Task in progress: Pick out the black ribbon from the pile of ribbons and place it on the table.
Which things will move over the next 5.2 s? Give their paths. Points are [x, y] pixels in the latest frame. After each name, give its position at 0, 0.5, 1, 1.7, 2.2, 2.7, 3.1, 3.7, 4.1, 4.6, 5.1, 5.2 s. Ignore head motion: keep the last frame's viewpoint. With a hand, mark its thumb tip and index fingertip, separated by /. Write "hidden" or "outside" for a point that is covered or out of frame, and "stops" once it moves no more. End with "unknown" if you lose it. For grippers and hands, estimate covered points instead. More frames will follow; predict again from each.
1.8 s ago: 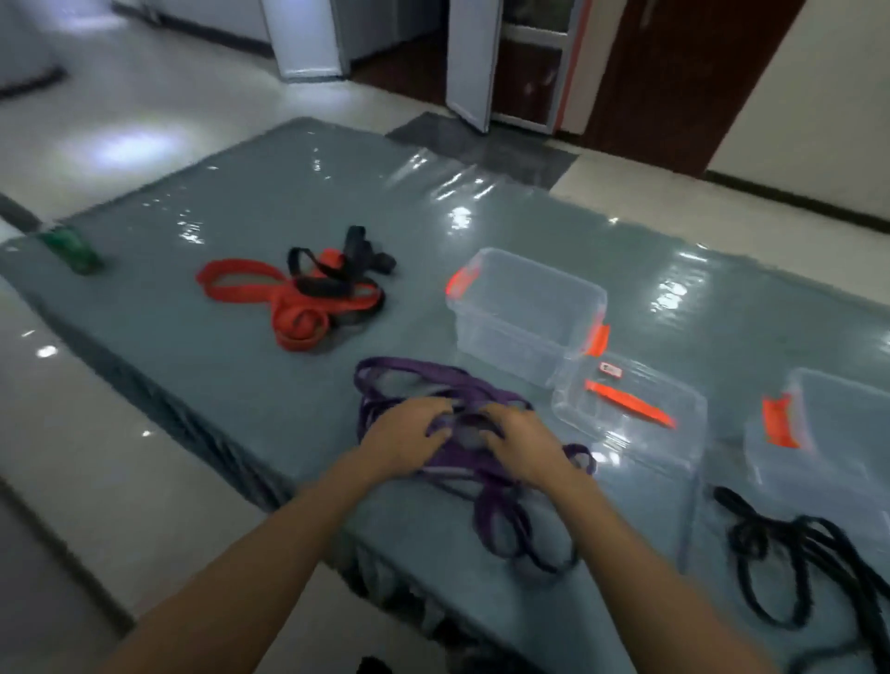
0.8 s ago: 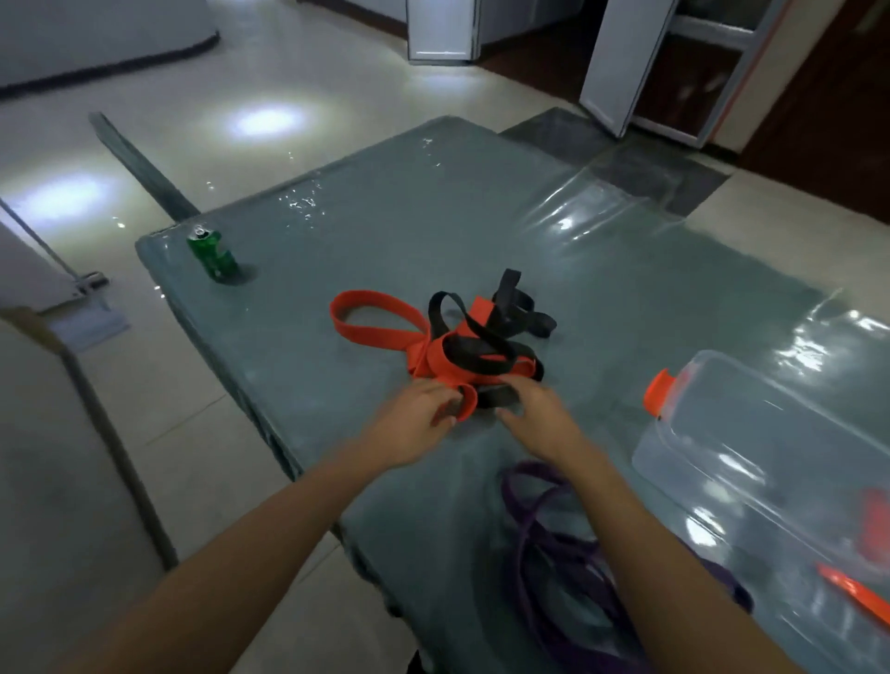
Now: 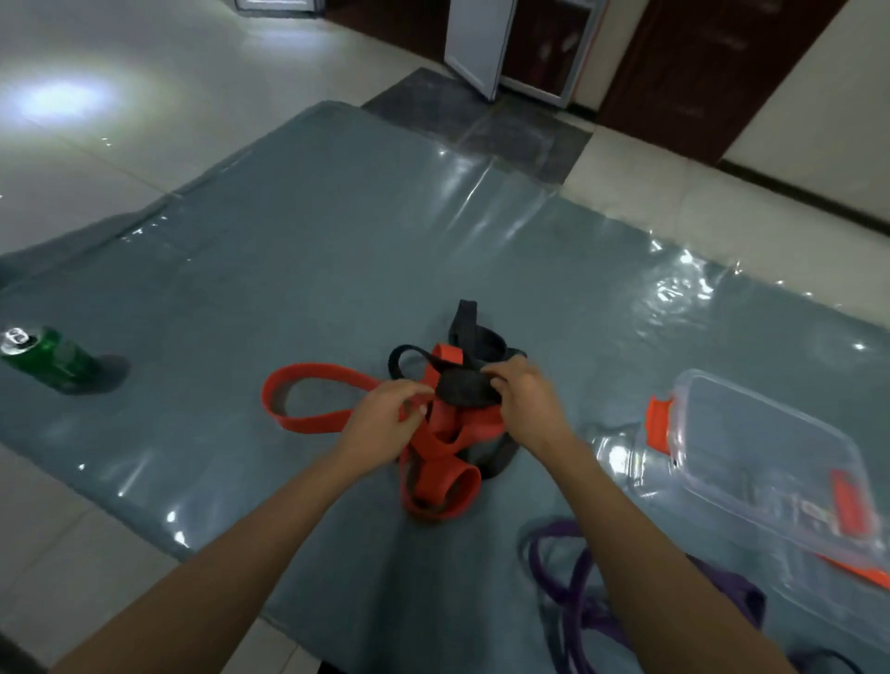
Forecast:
wide black ribbon: [467, 378] [551, 335] [655, 345] [532, 315] [514, 370] [500, 361] [525, 308] [526, 345] [516, 366] [504, 367] [477, 372] [466, 369]
red ribbon: [428, 434] [443, 438] [460, 447] [424, 403] [412, 417] [394, 433] [407, 404] [406, 415] [400, 428] [377, 413] [346, 397] [344, 398]
left hand: [419, 410]/[430, 394] [551, 376]/[541, 301] [567, 370]/[567, 388] [588, 229]/[614, 235] [514, 345]/[517, 321] [436, 396]/[433, 374] [423, 266]/[432, 256] [459, 278]/[467, 259] [497, 356]/[499, 327] [449, 386]/[470, 363] [379, 350]/[392, 322] [367, 354]/[387, 324]
right hand: [502, 381]/[487, 374] [608, 302]/[588, 289] outside/[887, 297] [622, 316]/[693, 254] [535, 337]/[536, 329] [537, 323]/[539, 314] [570, 307]/[571, 285] [565, 339]/[576, 315] [529, 374]/[544, 352] [504, 380]/[521, 344] [485, 378]/[513, 338] [474, 381]/[487, 339]

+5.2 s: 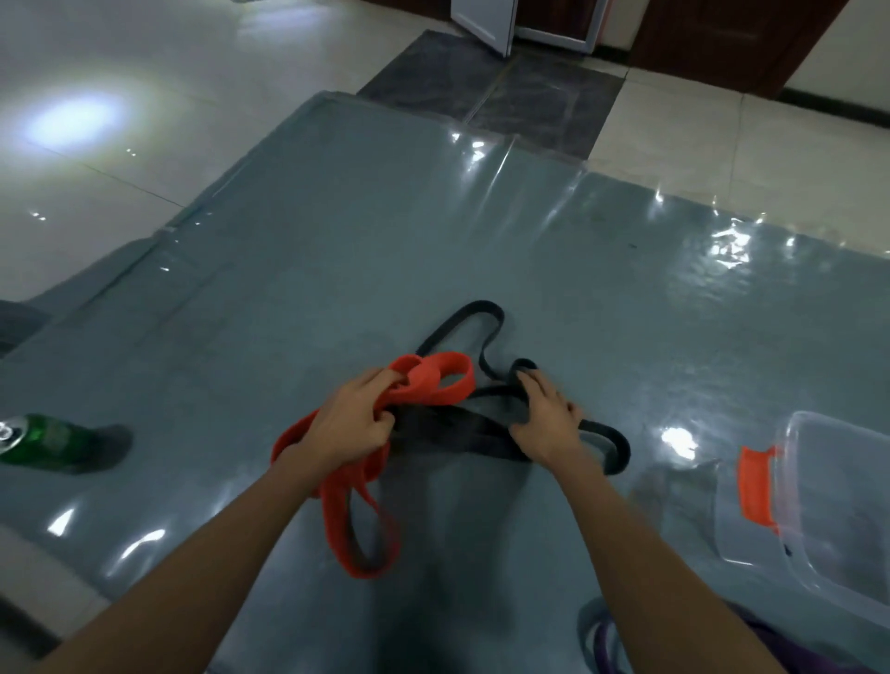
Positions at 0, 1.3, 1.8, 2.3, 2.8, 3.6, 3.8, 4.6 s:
wide black ribbon: [501, 403] [570, 517] outside hidden hidden outside outside outside
red ribbon: [369, 438] [408, 447] stops
purple ribbon: [612, 645] [612, 645] [612, 645] [612, 645] [612, 645] [612, 645] [612, 645] outside
left hand: [382, 417]/[403, 376] [515, 478]/[529, 420] outside/[824, 669] outside outside outside outside outside
right hand: [512, 426]/[523, 372] [615, 519]/[614, 471] outside unknown

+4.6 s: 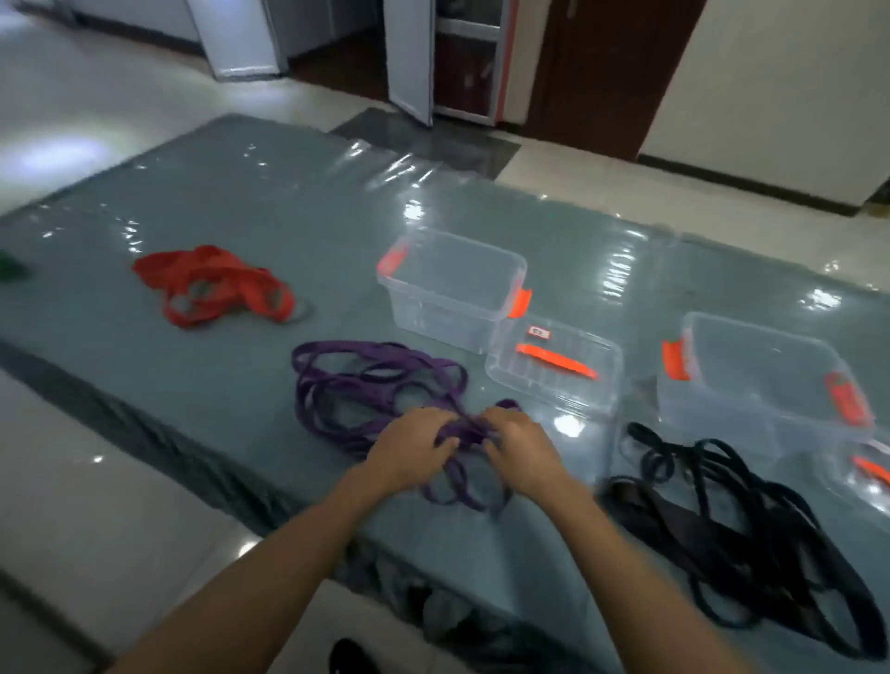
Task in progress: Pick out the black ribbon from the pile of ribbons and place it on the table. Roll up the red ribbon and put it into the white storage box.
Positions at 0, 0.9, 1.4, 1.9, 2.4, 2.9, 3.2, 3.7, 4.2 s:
red ribbon: [216, 283] [216, 283] [231, 284] [244, 294] [242, 277] [240, 290] [241, 290] [285, 292] [399, 372]
purple ribbon: [403, 406] [398, 374] stops
left hand: [456, 439]/[455, 416] [137, 378]/[143, 367] [184, 330]/[197, 303] [174, 283]/[175, 277] [163, 250]/[168, 237] [177, 260]/[186, 242] [172, 264]/[182, 256] [207, 262]/[213, 254] [315, 336]/[336, 324]
right hand: [492, 444]/[482, 423] [199, 369]/[193, 353] [237, 307]/[236, 281] [237, 293]/[248, 262] [220, 259]/[232, 240] [218, 270]/[231, 231] [226, 263]/[233, 234] [259, 279]/[274, 243] [363, 390]/[403, 340]

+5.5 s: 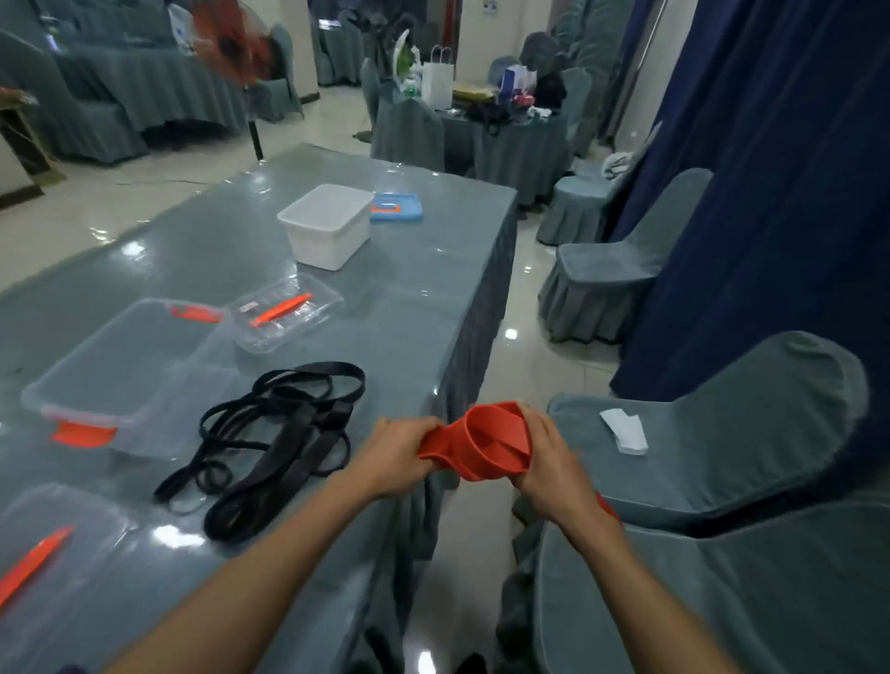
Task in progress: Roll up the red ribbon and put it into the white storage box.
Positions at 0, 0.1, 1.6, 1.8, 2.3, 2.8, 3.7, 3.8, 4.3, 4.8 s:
red ribbon: [487, 442] [512, 418] [496, 242] [476, 237] [395, 236] [392, 245] [405, 221] [406, 212] [419, 185] [425, 179]
left hand: [452, 460]/[448, 434] [481, 433]/[476, 407] [480, 249]/[472, 247] [461, 249]/[454, 246] [396, 255]/[382, 252] [408, 246]/[374, 230] [389, 215]/[387, 209] [390, 208]/[384, 199] [397, 162]/[381, 149] [403, 149]/[395, 148]
right hand: [505, 469]/[519, 400] [531, 444]/[546, 379] [506, 254]/[507, 223] [489, 246]/[481, 218] [409, 238]/[386, 217] [410, 253]/[379, 234] [398, 193]/[393, 194] [392, 171]/[387, 169] [392, 140]/[392, 139] [396, 138]/[395, 136]

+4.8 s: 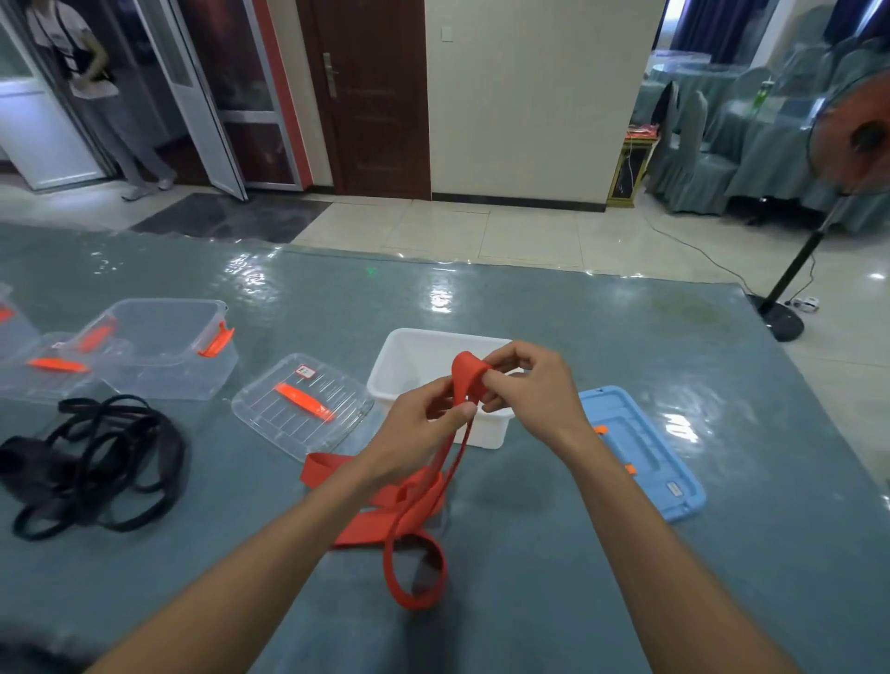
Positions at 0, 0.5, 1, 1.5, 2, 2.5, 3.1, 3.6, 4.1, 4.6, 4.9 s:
left hand: [472, 402]/[481, 387] [463, 407]/[467, 392] [462, 432]/[452, 435] [473, 415]/[468, 412] [473, 421]/[468, 409] [463, 415]/[440, 425] [466, 433]/[439, 433] [474, 416]/[466, 409] [453, 441]/[444, 431] [468, 416]/[469, 387] [464, 425]/[463, 399]
right hand: [485, 374]/[489, 372] [480, 384]/[479, 370] [492, 410]/[501, 410] [473, 400]/[476, 410] [469, 417]/[461, 422] [500, 407]/[489, 403] [485, 414]/[492, 413] [462, 394]/[457, 392] [459, 438]/[456, 390] [474, 419]/[471, 393] [467, 433]/[462, 408]

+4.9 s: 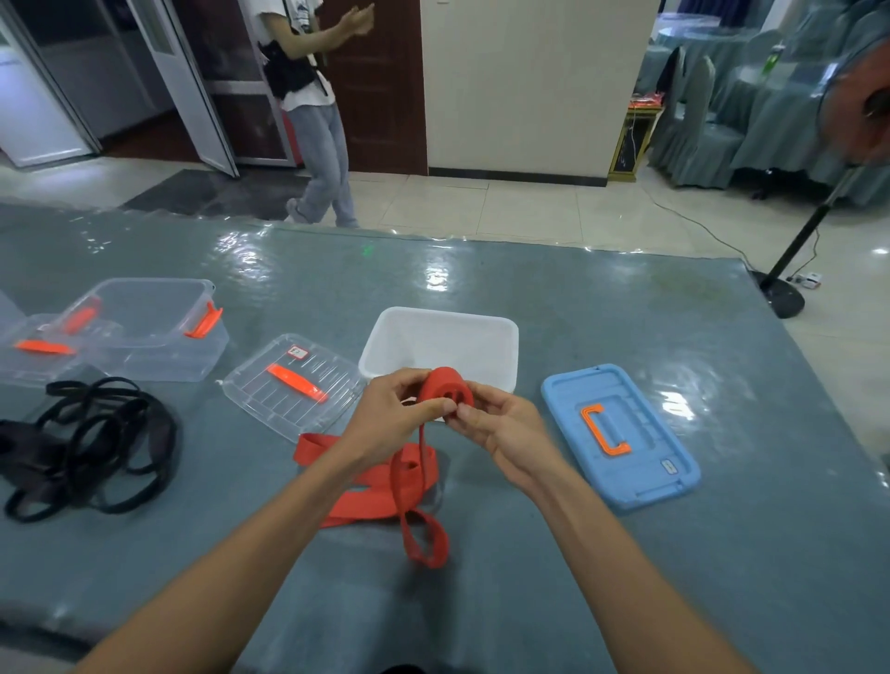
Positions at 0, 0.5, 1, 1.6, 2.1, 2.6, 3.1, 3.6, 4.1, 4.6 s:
red ribbon: [406, 466] [398, 472] [418, 461] [424, 453] [408, 457] [425, 441] [428, 441] [427, 439] [427, 402] [435, 360]
left hand: [452, 405]/[452, 379] [454, 430]/[456, 405] [455, 404]/[458, 374] [463, 403]/[461, 363] [459, 421]/[461, 393] [453, 405]/[455, 377] [461, 399]/[459, 363] [455, 407]/[454, 374] [448, 346]/[448, 317] [462, 261]/[457, 229]
right hand: [455, 413]/[451, 388] [454, 432]/[445, 400] [465, 413]/[457, 386] [473, 405]/[471, 375] [460, 425]/[457, 378] [458, 409]/[462, 376] [470, 404]/[471, 369] [464, 407]/[471, 370] [479, 356]/[492, 320] [423, 346]/[419, 329]

